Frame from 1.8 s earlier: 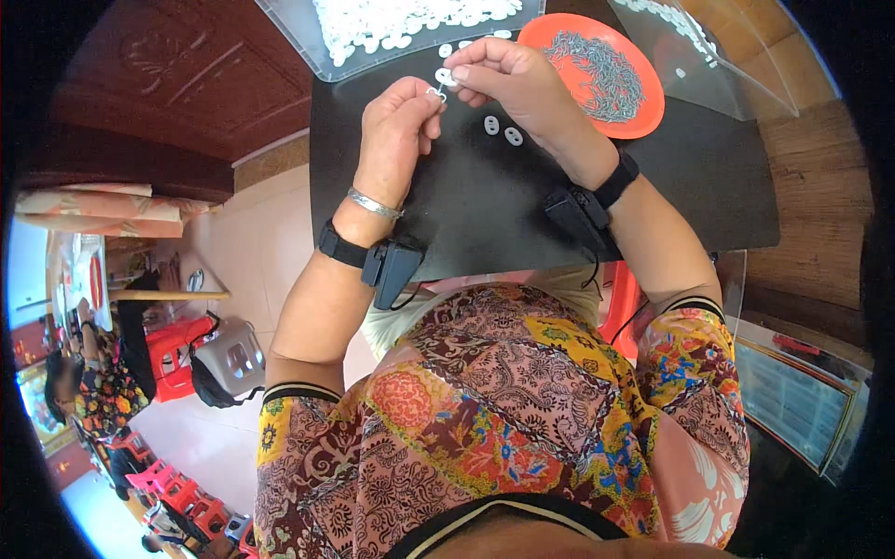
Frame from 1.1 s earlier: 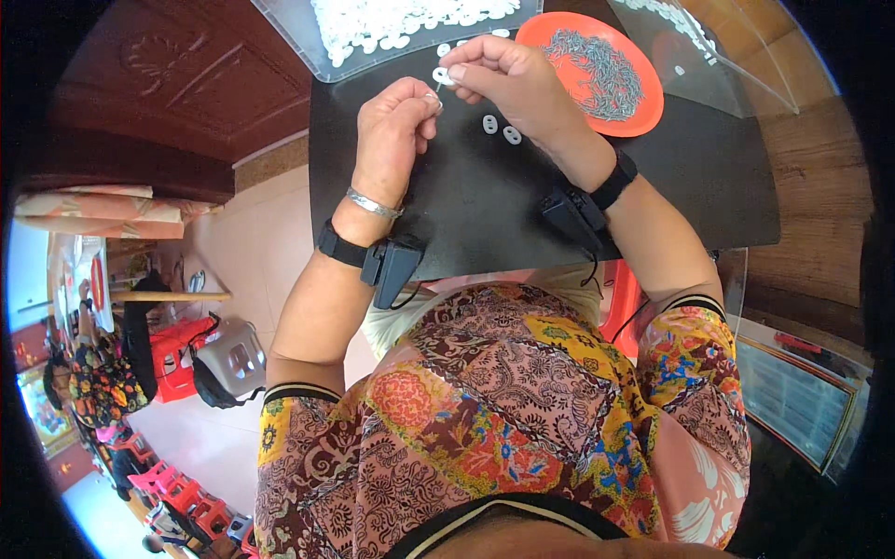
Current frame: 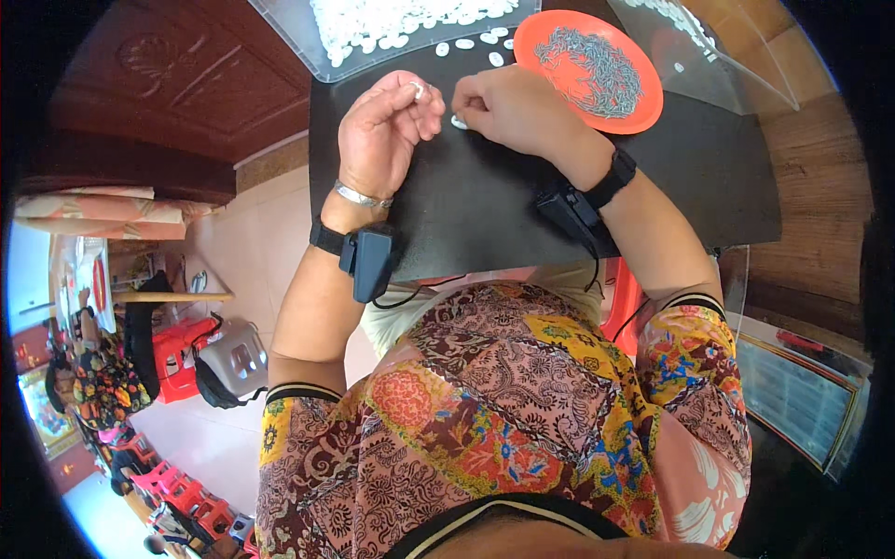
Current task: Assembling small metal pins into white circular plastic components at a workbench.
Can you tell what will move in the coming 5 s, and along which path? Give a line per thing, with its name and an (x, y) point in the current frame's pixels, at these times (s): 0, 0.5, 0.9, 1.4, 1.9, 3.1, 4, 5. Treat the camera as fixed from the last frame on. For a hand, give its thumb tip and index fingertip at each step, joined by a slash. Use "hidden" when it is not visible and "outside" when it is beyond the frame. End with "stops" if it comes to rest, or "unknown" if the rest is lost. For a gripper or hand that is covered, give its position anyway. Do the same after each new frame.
white oval plastic shell: (460, 122) (467, 119) (467, 119) (467, 119) (467, 119) (467, 119) (444, 81) (451, 70)
small metal pin: hidden (436, 92) (437, 90) (438, 87) (440, 85) (415, 75) (415, 72) (427, 80)
left hand: (406, 86)/(420, 96) (418, 86)/(432, 96) (427, 88)/(437, 98) (432, 93)/(438, 103) (434, 96)/(439, 109) (411, 84)/(419, 95) (404, 83)/(419, 91) (417, 88)/(429, 98)
right hand: (464, 111)/(467, 108) (451, 96)/(442, 87) (458, 81)/(460, 82) (449, 78)/(444, 81) (448, 84)/(446, 87) (477, 113)/(464, 106) (453, 78)/(441, 67) (458, 73)/(439, 58)

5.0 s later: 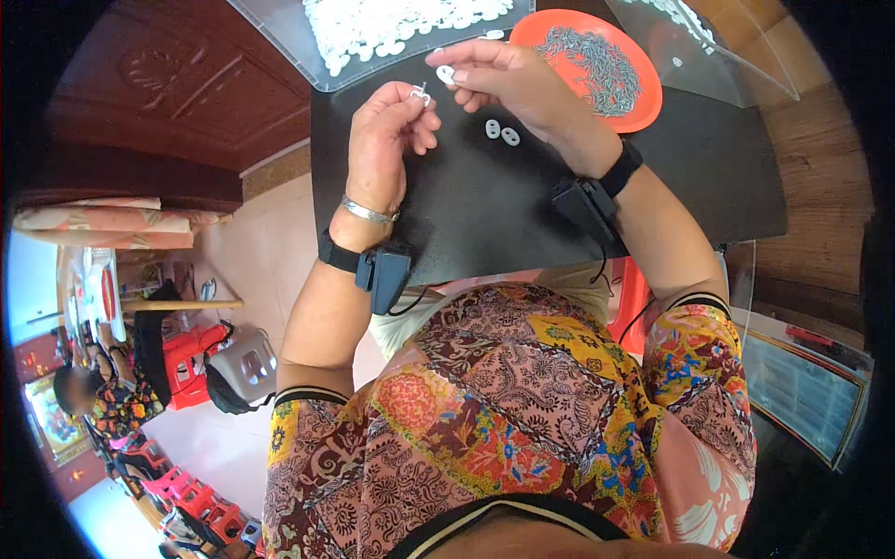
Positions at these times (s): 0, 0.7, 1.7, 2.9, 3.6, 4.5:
white oval plastic shell: (447, 75) (437, 88) (436, 87) (436, 95) (435, 97) (427, 101)
right hand: (454, 78)/(435, 64) (447, 83)/(443, 81) (447, 84)/(439, 80) (440, 114)/(429, 85) (441, 113)/(422, 85) (425, 113)/(420, 99)

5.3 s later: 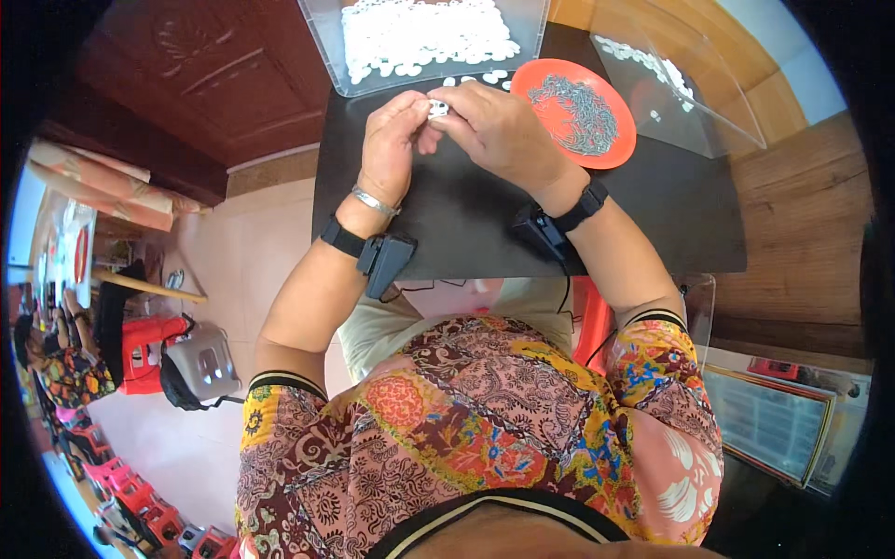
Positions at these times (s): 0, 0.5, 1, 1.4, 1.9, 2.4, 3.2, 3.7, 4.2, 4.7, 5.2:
left hand: (423, 100)/(440, 117) (437, 110)/(450, 128) (432, 115)/(441, 134) (429, 114)/(440, 133) (430, 114)/(441, 138) (423, 119)/(436, 140) (421, 116)/(432, 135) (419, 109)/(427, 129) stops
right hand: (444, 120)/(440, 100) (458, 128)/(445, 105) (449, 124)/(438, 112) (445, 128)/(437, 110) (444, 132)/(439, 114) (439, 136)/(435, 112) (438, 133)/(438, 108) (672, 17)/(687, 7) (498, 119)/(494, 114) (515, 112)/(514, 108) (568, 114)/(564, 102)

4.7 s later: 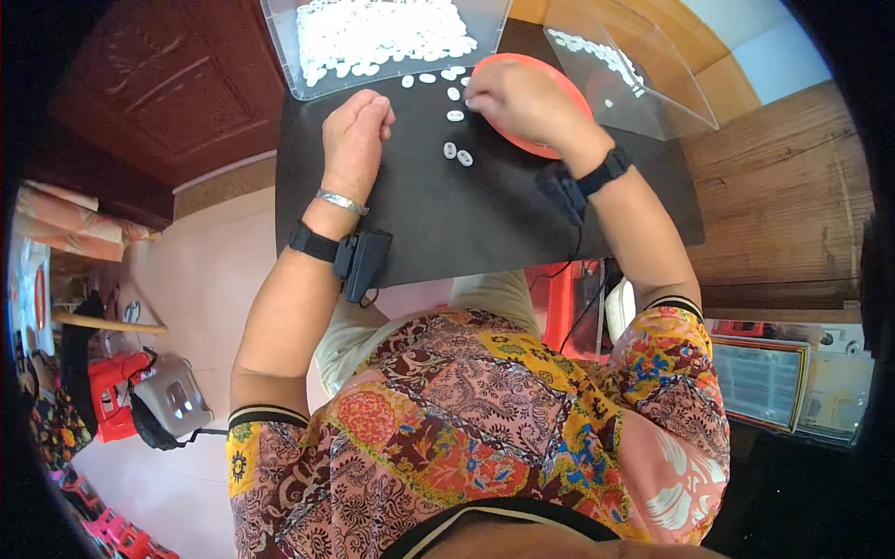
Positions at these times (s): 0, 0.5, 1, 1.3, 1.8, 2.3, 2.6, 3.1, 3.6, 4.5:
white plastic toggle insert: hidden hidden hidden hidden (414, 31) (411, 105) (406, 106) (404, 111) (413, 113) (392, 107)
left hand: (382, 100)/(390, 122) (381, 99)/(390, 120) (383, 103)/(392, 123) (388, 103)/(394, 123) (381, 101)/(389, 114) (410, 110)/(416, 123) (400, 106)/(407, 120) (390, 102)/(405, 119) (408, 107)/(421, 129) (378, 101)/(387, 118)
right hand: (478, 106)/(476, 101) (527, 105)/(522, 93) (434, 53)/(434, 46) (419, 54)/(418, 48) (407, 32)/(417, 41) (416, 102)/(423, 114) (420, 107)/(409, 102) (414, 115)/(410, 108) (423, 117)/(423, 110) (519, 100)/(516, 94)

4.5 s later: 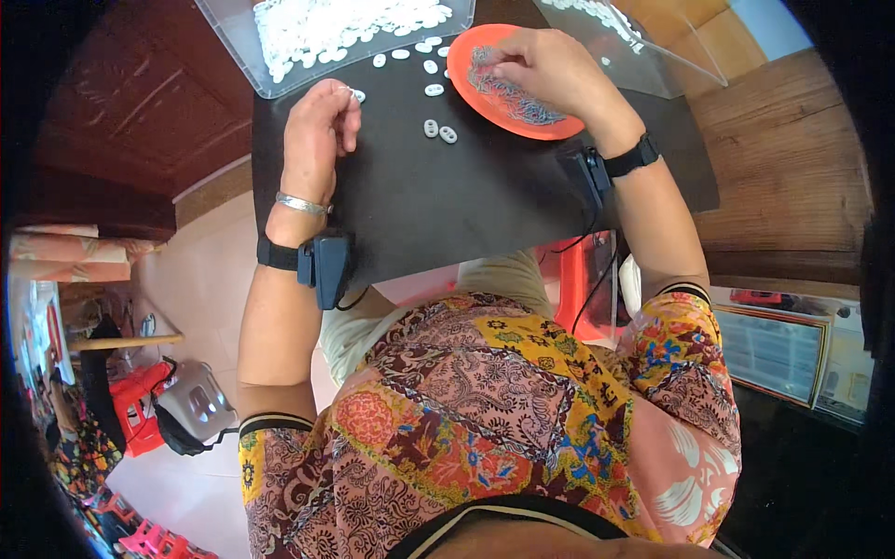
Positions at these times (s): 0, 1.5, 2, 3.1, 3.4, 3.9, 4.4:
white plastic toggle insert: (358, 95) (366, 90) (368, 93) (366, 95) (372, 99) stops
left hand: (343, 91)/(355, 108) (365, 93)/(377, 104) (365, 98)/(375, 113) (364, 97)/(375, 111) (368, 100)/(377, 118) stops
right hand: (500, 67)/(497, 61) (466, 45)/(460, 43) (378, 74)/(375, 86) (390, 67)/(376, 67) (385, 83)/(381, 86) (381, 90)/(387, 93) (379, 90)/(388, 97)

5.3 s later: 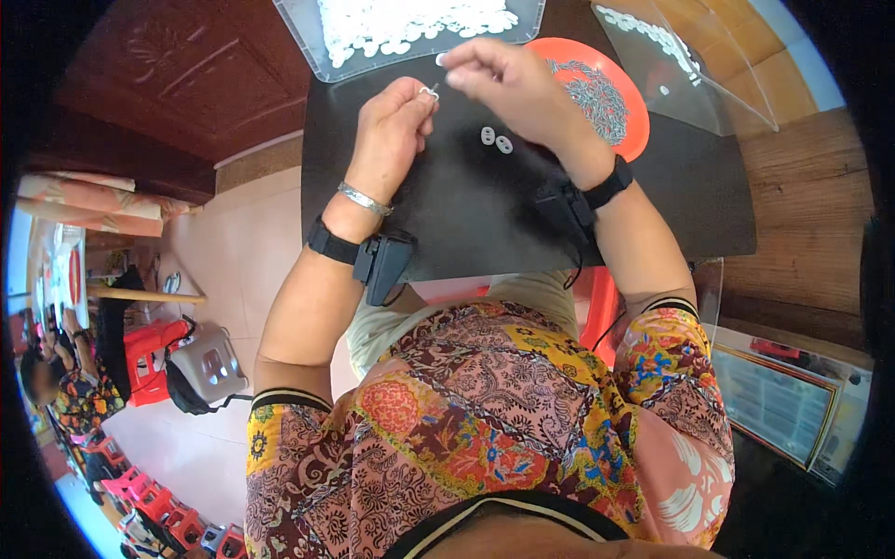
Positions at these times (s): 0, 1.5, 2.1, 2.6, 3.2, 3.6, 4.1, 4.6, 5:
white oval plastic shell: (488, 136) (443, 101) (439, 92) (443, 96) (448, 84) (444, 85) (445, 88) (435, 93) (438, 97)
left hand: (426, 97)/(435, 112) (414, 88)/(427, 102) (409, 86)/(427, 98) (413, 91)/(429, 102) (415, 96)/(427, 111) (424, 101)/(431, 116) (428, 103)/(435, 118) (425, 102)/(437, 114) (423, 95)/(439, 112)
right hand: (456, 78)/(448, 72) (444, 104)/(439, 94) (445, 90)/(442, 91) (445, 92)/(433, 85) (459, 78)/(446, 79) (455, 86)/(442, 78) (456, 88)/(443, 82) (438, 109)/(432, 92) (438, 117)/(432, 93)

